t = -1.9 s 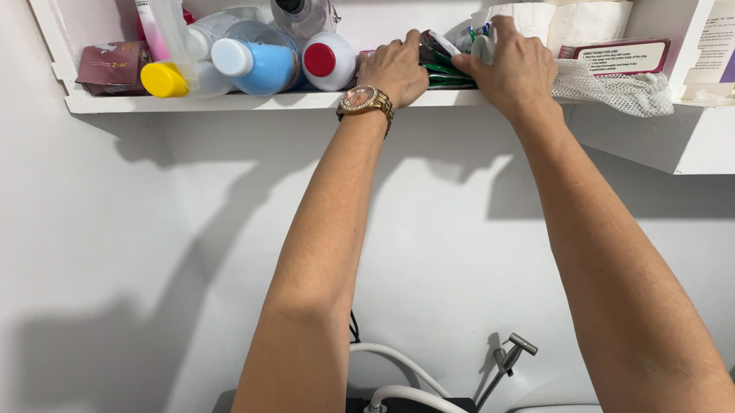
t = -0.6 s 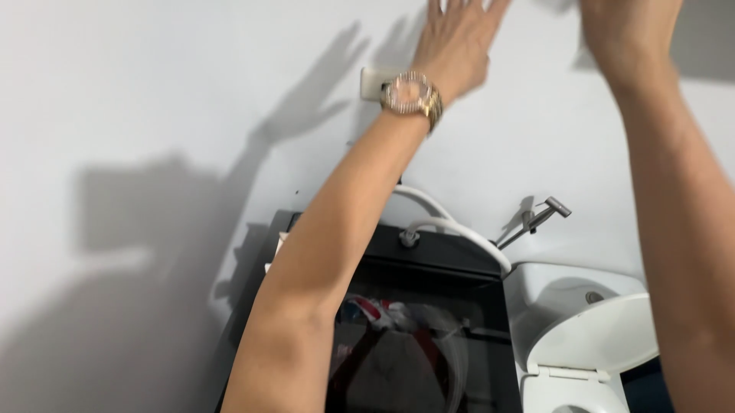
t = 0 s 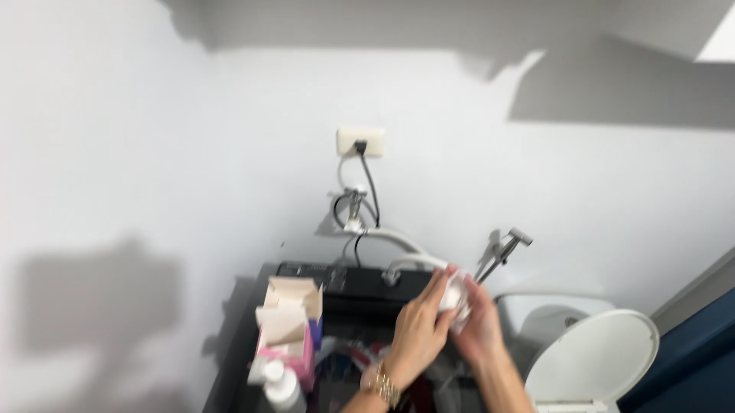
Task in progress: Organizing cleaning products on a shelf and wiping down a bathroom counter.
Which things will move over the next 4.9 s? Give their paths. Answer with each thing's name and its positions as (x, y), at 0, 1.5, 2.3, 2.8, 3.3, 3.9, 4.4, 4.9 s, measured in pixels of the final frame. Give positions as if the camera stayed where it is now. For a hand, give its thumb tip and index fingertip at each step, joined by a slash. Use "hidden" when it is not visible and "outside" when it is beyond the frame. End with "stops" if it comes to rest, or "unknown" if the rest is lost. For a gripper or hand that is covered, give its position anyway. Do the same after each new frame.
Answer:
white wet wipe: (455, 296) (445, 305) (442, 324) (435, 325) (466, 324) hidden hidden hidden
left hand: (451, 309)/(447, 269) (432, 285)/(439, 290) (422, 314)/(426, 310) (413, 324)/(411, 310) (414, 326)/(417, 342) (402, 303)/(413, 301) (415, 308)/(428, 299) (464, 369)/(459, 338)
right hand: (469, 279)/(448, 270) (469, 278)/(437, 264) (474, 282)/(459, 286) (462, 297)/(443, 283) (497, 280)/(487, 291) (407, 328)/(404, 293) (452, 309)/(428, 294) (476, 287)/(460, 299)

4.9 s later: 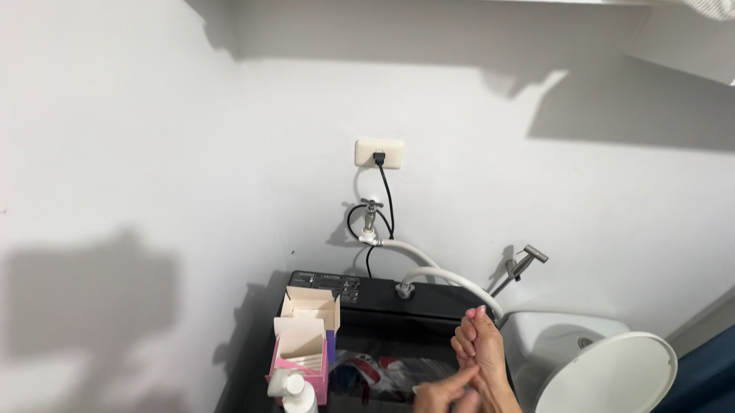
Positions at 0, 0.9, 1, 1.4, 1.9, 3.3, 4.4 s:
left hand: (473, 391)/(467, 357) (517, 323)/(496, 265) (508, 252)/(506, 232) (529, 20)/outside outside outside outside
right hand: (485, 305)/(469, 316) (488, 250)/(478, 247) (501, 236)/(487, 244) (505, 163)/(491, 162) outside outside outside

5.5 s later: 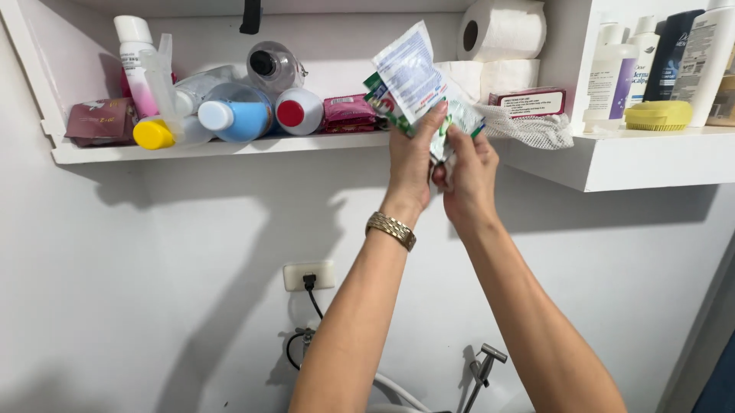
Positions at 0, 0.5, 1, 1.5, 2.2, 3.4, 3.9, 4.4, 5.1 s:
bunch of green and white Ariel detergent sachets: (416, 92) (410, 143) (409, 147) (381, 126) (364, 138) (367, 131) (370, 133) (427, 147) (400, 353)
left hand: (442, 113)/(413, 99) (407, 119)/(418, 125) (396, 117)/(409, 134) (378, 90)/(389, 104) (354, 107)/(377, 117) (358, 97)/(371, 109) (361, 102)/(372, 108) (382, 115)/(424, 121) (373, 362)/(410, 341)
right hand: (455, 127)/(451, 129) (408, 201)/(425, 139) (409, 196)/(419, 142) (427, 132)/(438, 104) (425, 126)/(440, 108) (463, 83)/(474, 92) (468, 79)/(486, 98) (498, 114)/(500, 130) (441, 409)/(432, 389)

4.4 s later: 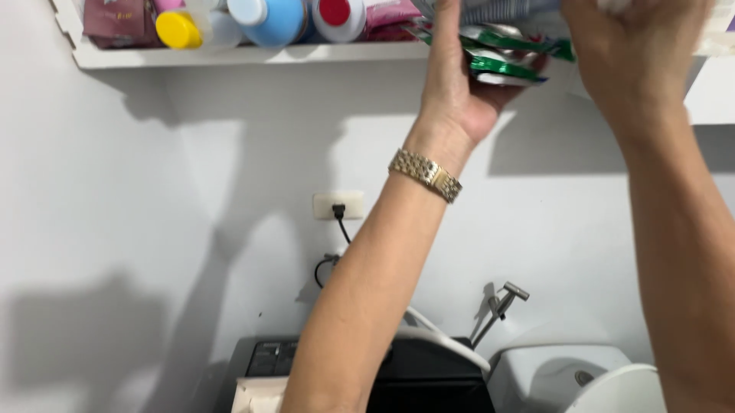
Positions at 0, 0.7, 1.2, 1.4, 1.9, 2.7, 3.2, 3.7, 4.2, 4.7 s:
white wet wipe: hidden hidden (459, 357) (468, 353) (479, 348) (473, 344) (416, 392) stops
bunch of green and white Ariel detergent sachets: (496, 48) (429, 277) (415, 311) (418, 311) (421, 317) (410, 318) (404, 318) (415, 315) (437, 297) (466, 289)
left hand: outside/(496, 14) (402, 283)/(438, 268) (389, 312)/(438, 293) (399, 306)/(435, 293) (391, 310)/(428, 295) (381, 307)/(423, 284) (377, 308)/(413, 286) (412, 313)/(426, 293) (458, 305)/(400, 263) (476, 321)/(453, 258)
right hand: (603, 2)/(599, 28) (465, 331)/(458, 313) (429, 388)/(421, 313) (446, 383)/(426, 319) (451, 337)/(457, 298) (458, 342)/(447, 301) (447, 356)/(452, 316) (419, 391)/(431, 309) (463, 323)/(444, 300) (489, 317)/(449, 292)

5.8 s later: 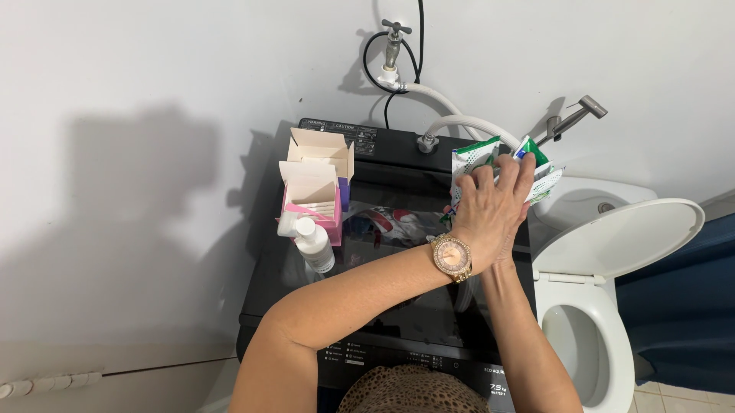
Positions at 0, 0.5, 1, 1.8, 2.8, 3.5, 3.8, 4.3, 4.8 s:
bunch of green and white Ariel detergent sachets: (505, 170) (505, 169) (459, 209) (437, 240) (514, 138) (507, 139) (494, 145) (493, 150) (494, 139)
green and white Ariel sachet: hidden hidden hidden (493, 215) outside outside outside outside hidden
left hand: (520, 205)/(526, 153) (519, 204)/(520, 150) (470, 222)/(464, 195) (430, 234)/(443, 227) (482, 113)/(512, 109) (476, 116)/(505, 109) (463, 125)/(497, 123) (463, 129)/(491, 125) (456, 128)/(488, 125)
right hand: (532, 204)/(485, 176) (532, 209)/(486, 178) (488, 199)/(482, 187) (500, 231)/(516, 215) outside outside outside outside outside

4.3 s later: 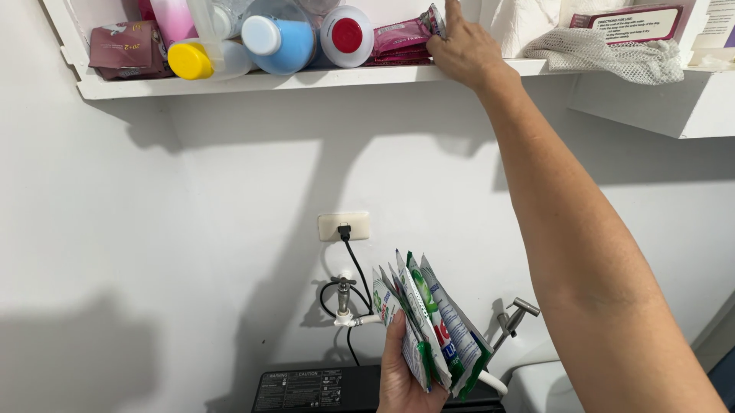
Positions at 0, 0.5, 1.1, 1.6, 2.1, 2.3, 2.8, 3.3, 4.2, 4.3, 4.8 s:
bunch of green and white Ariel detergent sachets: (431, 325) (426, 317) outside outside (425, 410) (411, 401) (410, 372) (445, 312) (422, 329) stops
green and white Ariel sachet: (436, 22) hidden hidden hidden hidden hidden hidden hidden (426, 32) stops
white and blue detergent sachet: hidden hidden hidden hidden hidden hidden (447, 372) (505, 229) (445, 24) (441, 25) (444, 19)
left hand: (401, 312)/(423, 302) (394, 315)/(419, 306) outside/(426, 408) outside/(420, 405) (401, 399)/(416, 383) (386, 390)/(409, 376) (379, 364)/(420, 347) (405, 297)/(441, 279) (389, 309)/(417, 295) stops
right hand: (441, 44)/outside (442, 105)/(458, 56) outside/(439, 397) outside/(434, 371) (453, 405)/(447, 380) (435, 401)/(434, 375) outside/(460, 367) (537, 267)/(556, 242) (460, 20)/outside (452, 17)/outside outside

